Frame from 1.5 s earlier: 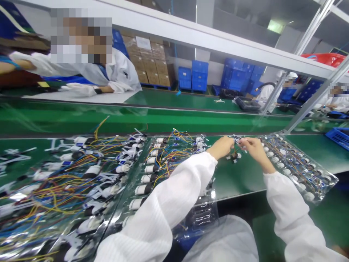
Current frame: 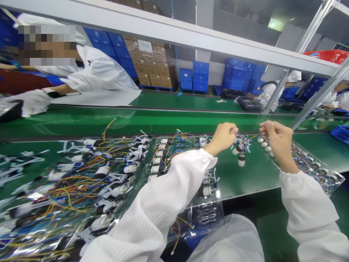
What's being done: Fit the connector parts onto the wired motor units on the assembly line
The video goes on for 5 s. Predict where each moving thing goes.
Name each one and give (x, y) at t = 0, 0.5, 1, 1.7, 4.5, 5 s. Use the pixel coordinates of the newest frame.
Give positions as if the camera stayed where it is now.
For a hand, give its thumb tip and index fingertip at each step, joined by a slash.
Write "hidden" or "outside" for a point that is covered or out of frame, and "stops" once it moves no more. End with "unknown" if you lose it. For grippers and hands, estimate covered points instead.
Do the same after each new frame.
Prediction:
white and black wired motor unit: (236, 150) (230, 155) (237, 157) (235, 150) (211, 239) (196, 239)
white and black wired motor unit: (242, 160) (236, 160) (236, 163) (243, 162) (225, 152) (225, 152)
small black pad with white backing strip: hidden hidden hidden hidden (244, 164) (204, 220)
left hand: (235, 131)/(235, 139) (241, 135)/(240, 142) (240, 131)/(241, 136) (230, 122)/(231, 126) (225, 232)/(227, 235) (206, 227)/(207, 239)
right hand: (267, 120)/(260, 126) (251, 132)/(250, 137) (241, 142)/(240, 145) (254, 136)/(250, 139) (243, 163)/(244, 159) (205, 224)/(203, 222)

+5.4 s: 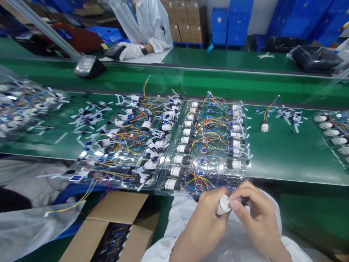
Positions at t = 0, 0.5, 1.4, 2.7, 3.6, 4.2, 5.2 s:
white and black wired motor unit: (224, 205) (223, 208) (224, 218) (237, 215) (238, 219) hidden (238, 179)
small black pad with white backing strip: (231, 203) (226, 207) (246, 205) (214, 206) (217, 211) (228, 219) (246, 171)
left hand: (230, 201)/(230, 214) (216, 216)/(228, 212) (236, 230)/(229, 198) (214, 207)/(217, 203) (219, 212)/(224, 214) (222, 214)/(234, 218) (197, 170)/(210, 176)
right hand: (231, 202)/(229, 205) (230, 204)/(224, 213) (236, 209)/(243, 196) (224, 211)/(220, 210) (231, 211)/(224, 219) (243, 217)/(231, 224) (253, 172)/(250, 177)

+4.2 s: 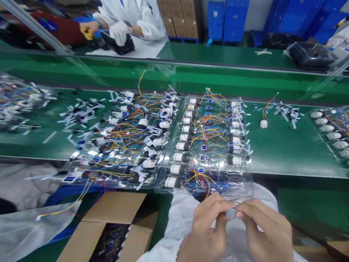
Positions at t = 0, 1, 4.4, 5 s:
white and black wired motor unit: (264, 123) (264, 123) (218, 217) (220, 201)
small black pad with white backing strip: (231, 213) (247, 166) hidden hidden
small black pad with white backing strip: hidden hidden (268, 180) (228, 203)
left hand: (224, 209)/(237, 213) (199, 167)/(211, 172) (240, 224)/(229, 229) (227, 209)/(224, 215)
right hand: (246, 211)/(234, 218) (254, 168)/(250, 173) (265, 185)/(261, 183) (230, 204)/(227, 203)

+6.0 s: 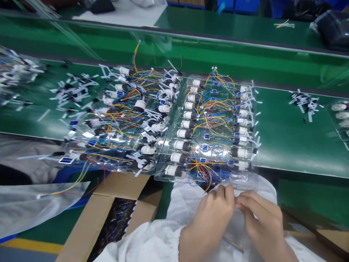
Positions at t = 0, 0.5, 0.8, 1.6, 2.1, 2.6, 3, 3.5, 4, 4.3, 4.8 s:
white and black wired motor unit: (230, 203) (230, 203) (237, 198) (254, 216) (258, 218) (259, 218) (257, 212) hidden hidden hidden (242, 177)
small black pad with white backing strip: (248, 199) (259, 198) (269, 202) (231, 206) (231, 203) (230, 203) (230, 202) (231, 200) (233, 210) (242, 217) (261, 185)
left hand: (216, 201)/(226, 200) (240, 210)/(237, 198) (226, 191)/(224, 178) (228, 205)/(237, 200) (227, 204)/(236, 200) (220, 206)/(243, 199) (228, 202)/(234, 203) (228, 200)/(233, 202) (225, 211)/(237, 210) (235, 220)/(243, 216) (195, 177)/(199, 184)
right hand: (246, 201)/(234, 208) (250, 200)/(256, 183) (275, 198)/(271, 194) (239, 208)/(231, 205) (237, 207)/(231, 201) (237, 205)/(231, 206) (242, 206)/(239, 209) (247, 201)/(240, 210) (245, 207)/(239, 217) (252, 222)/(253, 231) (270, 185)/(263, 187)

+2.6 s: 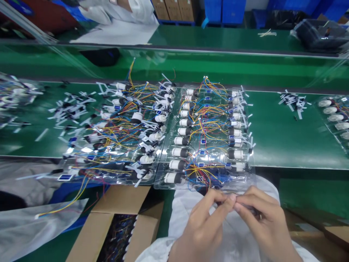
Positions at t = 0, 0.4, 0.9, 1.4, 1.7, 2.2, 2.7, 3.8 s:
white and black wired motor unit: (238, 167) (238, 167) (238, 167) (238, 167) (238, 167) (238, 167) (238, 167) (258, 159)
white and black wired motor unit: (256, 214) (254, 209) hidden hidden hidden (237, 176) (235, 180) (259, 172)
small black pad with white backing strip: (229, 202) (229, 202) (230, 201) (233, 210) (242, 216) (256, 183) hidden hidden
clear plastic tray of motor units: (205, 138) (205, 138) (205, 138) (205, 138) (205, 138) (205, 138) (205, 138) (222, 146)
left hand: (220, 207)/(239, 198) (227, 203)/(233, 202) (227, 202)/(232, 203) (226, 213)/(236, 210) (235, 220)/(243, 216) (193, 180)/(197, 188) (194, 173)/(196, 179) (166, 184)/(168, 178)
right hand: (235, 204)/(229, 205) (240, 205)/(237, 208) (245, 200)/(238, 209) (244, 207)/(239, 217) (251, 219)/(253, 229) (264, 181)/(258, 184) (240, 192)/(240, 186) (267, 179)/(263, 171)

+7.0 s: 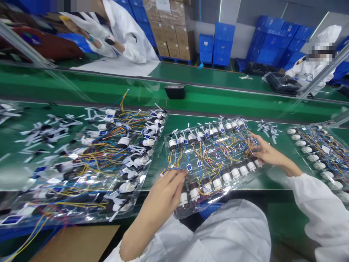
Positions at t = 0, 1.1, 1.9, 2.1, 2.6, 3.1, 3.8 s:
white and black wired motor unit: (235, 126) (235, 126) (225, 124) (214, 124) (190, 124) hidden hidden
white and black wired motor unit: (241, 124) (242, 124) (229, 120) (218, 118) (191, 118) hidden hidden
clear plastic tray of motor units: (214, 162) (215, 161) (218, 172) (217, 173) (213, 166) (212, 167) (215, 170)
left hand: (182, 179)/(191, 175) (174, 147)/(173, 131) (175, 170)/(169, 159) (172, 181)/(162, 168) (169, 207)/(149, 193) (191, 116)/(194, 114) (201, 117)/(199, 114)
right hand: (253, 154)/(249, 136) (251, 144)/(249, 136) (257, 138)/(255, 130) (249, 133)/(247, 123) (228, 122)/(224, 111) (225, 121)/(226, 104) (214, 118)/(214, 112)

